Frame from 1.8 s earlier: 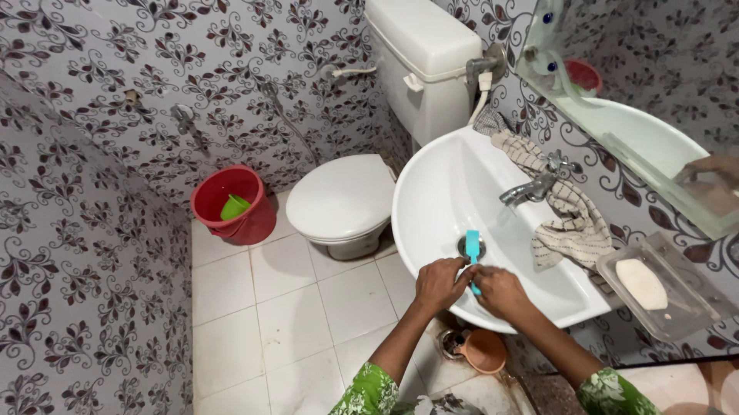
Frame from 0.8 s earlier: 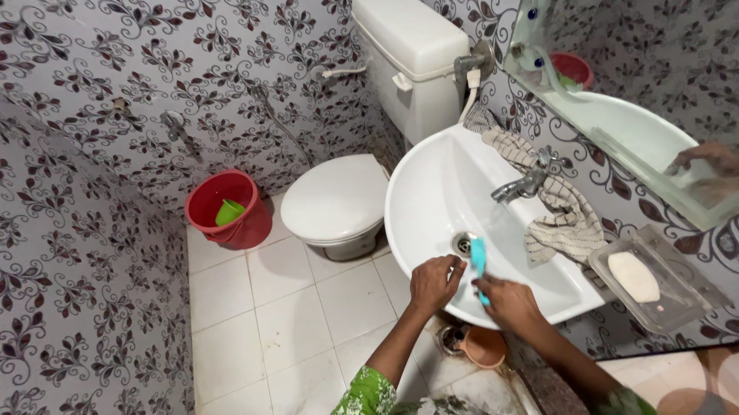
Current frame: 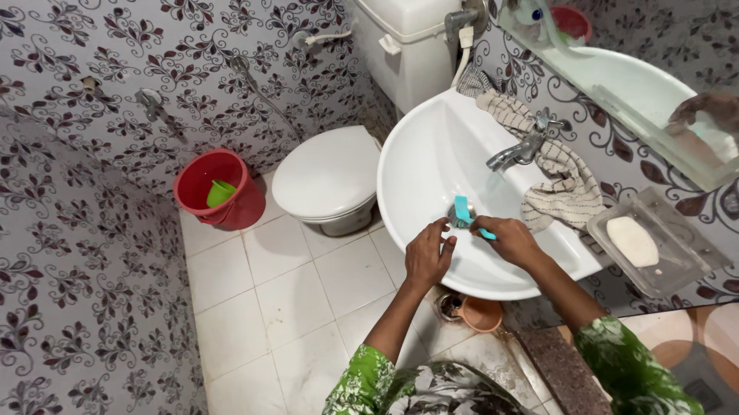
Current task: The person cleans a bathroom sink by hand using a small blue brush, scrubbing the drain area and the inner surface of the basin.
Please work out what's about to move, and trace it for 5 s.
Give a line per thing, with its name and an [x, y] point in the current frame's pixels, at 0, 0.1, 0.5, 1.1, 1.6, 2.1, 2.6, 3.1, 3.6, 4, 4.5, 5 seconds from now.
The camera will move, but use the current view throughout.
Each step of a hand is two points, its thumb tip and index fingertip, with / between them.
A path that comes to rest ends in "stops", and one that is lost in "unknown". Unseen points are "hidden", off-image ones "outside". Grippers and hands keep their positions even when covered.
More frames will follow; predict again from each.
small blue scrub brush: [471, 220] [468, 223] [460, 221] [465, 220] [461, 221] [457, 218] [497, 251] [481, 215] [483, 224] [497, 238] [468, 212] [470, 214]
left hand: [456, 234]/[447, 218] [454, 233]/[445, 217] [453, 233]/[439, 211] [454, 229]/[440, 210] [477, 250]/[459, 211] [467, 244]/[469, 225] [525, 279]/[522, 257] [502, 236]/[497, 220] [522, 257]/[514, 240] [530, 258]/[517, 243] [505, 241]/[494, 223] [506, 243]/[494, 224]
right hand: [480, 235]/[474, 226] [476, 238]/[470, 230] [473, 243]/[464, 236] [475, 243]/[461, 232] [471, 242]/[462, 213] [465, 242]/[464, 200] [512, 280]/[497, 246] [507, 254]/[503, 209] [515, 251]/[502, 218] [520, 253]/[498, 214] [511, 250]/[502, 212] [508, 255]/[498, 220]

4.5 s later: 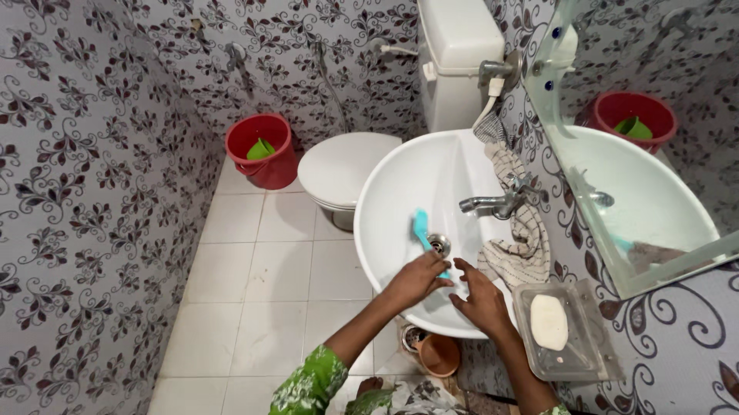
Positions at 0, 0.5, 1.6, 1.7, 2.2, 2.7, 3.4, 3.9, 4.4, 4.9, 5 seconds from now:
small blue scrub brush: [428, 246] [431, 249] [427, 260] [419, 250] [437, 274] [440, 267] [420, 280] [426, 269] [437, 277] [432, 257] [437, 273]
left hand: [449, 285]/[448, 266] [450, 288]/[448, 267] [455, 306]/[450, 284] [451, 301]/[446, 277] [456, 309]/[451, 288] [459, 301]/[458, 283] [440, 326]/[435, 307] [440, 319]/[441, 296] [443, 318]/[446, 293] [443, 296]/[437, 272] [455, 319]/[451, 293]
right hand: [452, 296]/[458, 259] [450, 301]/[454, 266] [455, 295]/[459, 261] [453, 290]/[459, 262] [459, 275]/[466, 256] [458, 278]/[462, 263] [454, 281]/[458, 274] [450, 288]/[452, 279] [449, 287]/[458, 267] stops

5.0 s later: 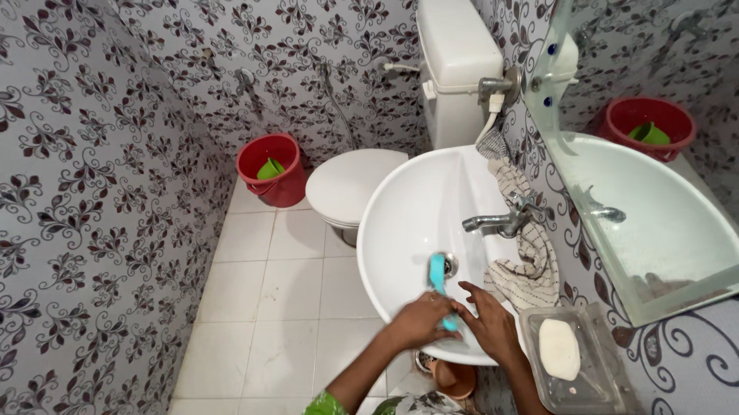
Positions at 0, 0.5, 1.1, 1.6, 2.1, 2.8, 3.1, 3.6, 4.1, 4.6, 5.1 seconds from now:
small blue scrub brush: [441, 290] [437, 273] [437, 286] [438, 268] [428, 286] [425, 261] [442, 272] [425, 250] [406, 260] [447, 305] [440, 277]
left hand: [461, 339]/[457, 310] [455, 321]/[451, 291] [456, 340]/[453, 305] [455, 310]/[452, 290] [444, 316]/[448, 309] [442, 294]/[443, 286] [449, 297]/[450, 289] [434, 287]/[433, 275] [415, 300]/[420, 288] [443, 340]/[451, 332] [434, 307]/[447, 308]
right hand: [455, 304]/[463, 282] [457, 303]/[466, 279] [458, 302]/[466, 277] [461, 302]/[467, 277] [456, 303]/[464, 279] [453, 305]/[462, 283] [455, 309]/[464, 286] [469, 313]/[466, 306] [470, 303]/[470, 295] [487, 300]/[483, 283] [486, 316]/[486, 283]

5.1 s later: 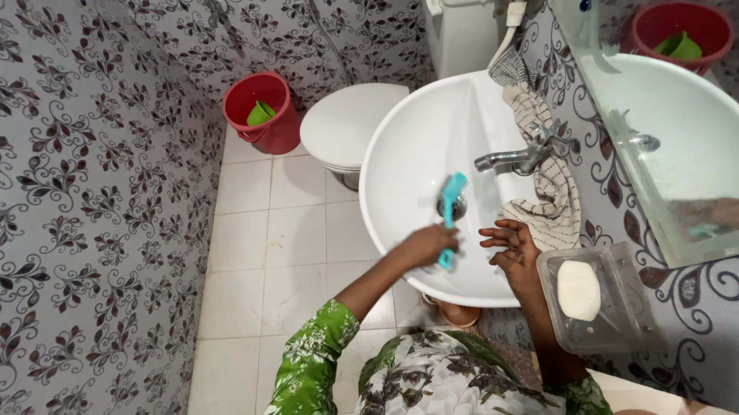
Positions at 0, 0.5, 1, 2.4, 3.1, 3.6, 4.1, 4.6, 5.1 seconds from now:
small blue scrub brush: [448, 219] [411, 197] [436, 235] [425, 212] [443, 239] [461, 246] [445, 197] [448, 227] [456, 258]
left hand: [442, 249]/[456, 250] [416, 235]/[421, 230] [425, 263]/[441, 261] [437, 235]/[439, 229] [437, 267]/[452, 260] [461, 273]/[467, 266] [458, 228]/[459, 222] [447, 254]/[455, 250] [454, 288]/[463, 281]
right hand: [498, 256]/[499, 223] [494, 258]/[498, 227] [503, 242]/[502, 232] [506, 238]/[489, 224] [485, 252]/[479, 230] [484, 253]/[480, 234] [488, 254]/[482, 236] [491, 241]/[486, 230] [495, 237]/[488, 230]

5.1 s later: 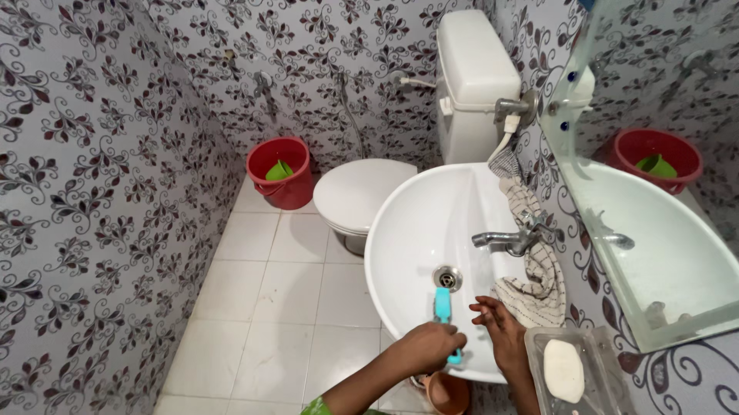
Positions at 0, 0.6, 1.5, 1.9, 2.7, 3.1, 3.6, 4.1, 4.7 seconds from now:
small blue scrub brush: [447, 324] [454, 317] [434, 303] [453, 301] [455, 305] [452, 292] [430, 284] [440, 295] [447, 308]
left hand: [443, 354]/[452, 348] [448, 343]/[460, 341] [434, 331]/[444, 331] [453, 322]/[457, 320] [453, 331]/[466, 333] [459, 316]/[457, 316] [441, 317]/[442, 312] [435, 318]/[448, 317] [450, 333]/[460, 329]

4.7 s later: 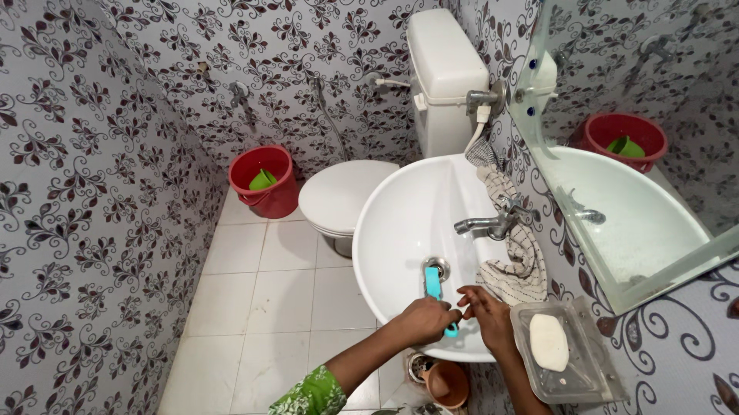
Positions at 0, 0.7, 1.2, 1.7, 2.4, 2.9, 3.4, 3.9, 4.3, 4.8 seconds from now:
small blue scrub brush: [438, 300] [448, 314] [463, 327] [444, 296] [444, 302] [418, 267] [393, 275] [440, 324] [405, 286] [425, 323]
left hand: [442, 323]/[451, 319] [442, 332]/[456, 330] [461, 353]/[470, 347] [437, 322]/[452, 319] [442, 328]/[449, 323] [431, 297]/[432, 293] [411, 296]/[412, 291] [430, 340]/[446, 337] [423, 311]/[421, 308] [438, 354]/[440, 343]
right hand: [470, 292]/[460, 292] [468, 290]/[468, 281] [470, 290]/[464, 281] [467, 293]/[464, 283] [465, 295]/[463, 285] [466, 295]/[464, 285] [461, 296]/[462, 288] [459, 300]/[461, 290] stops

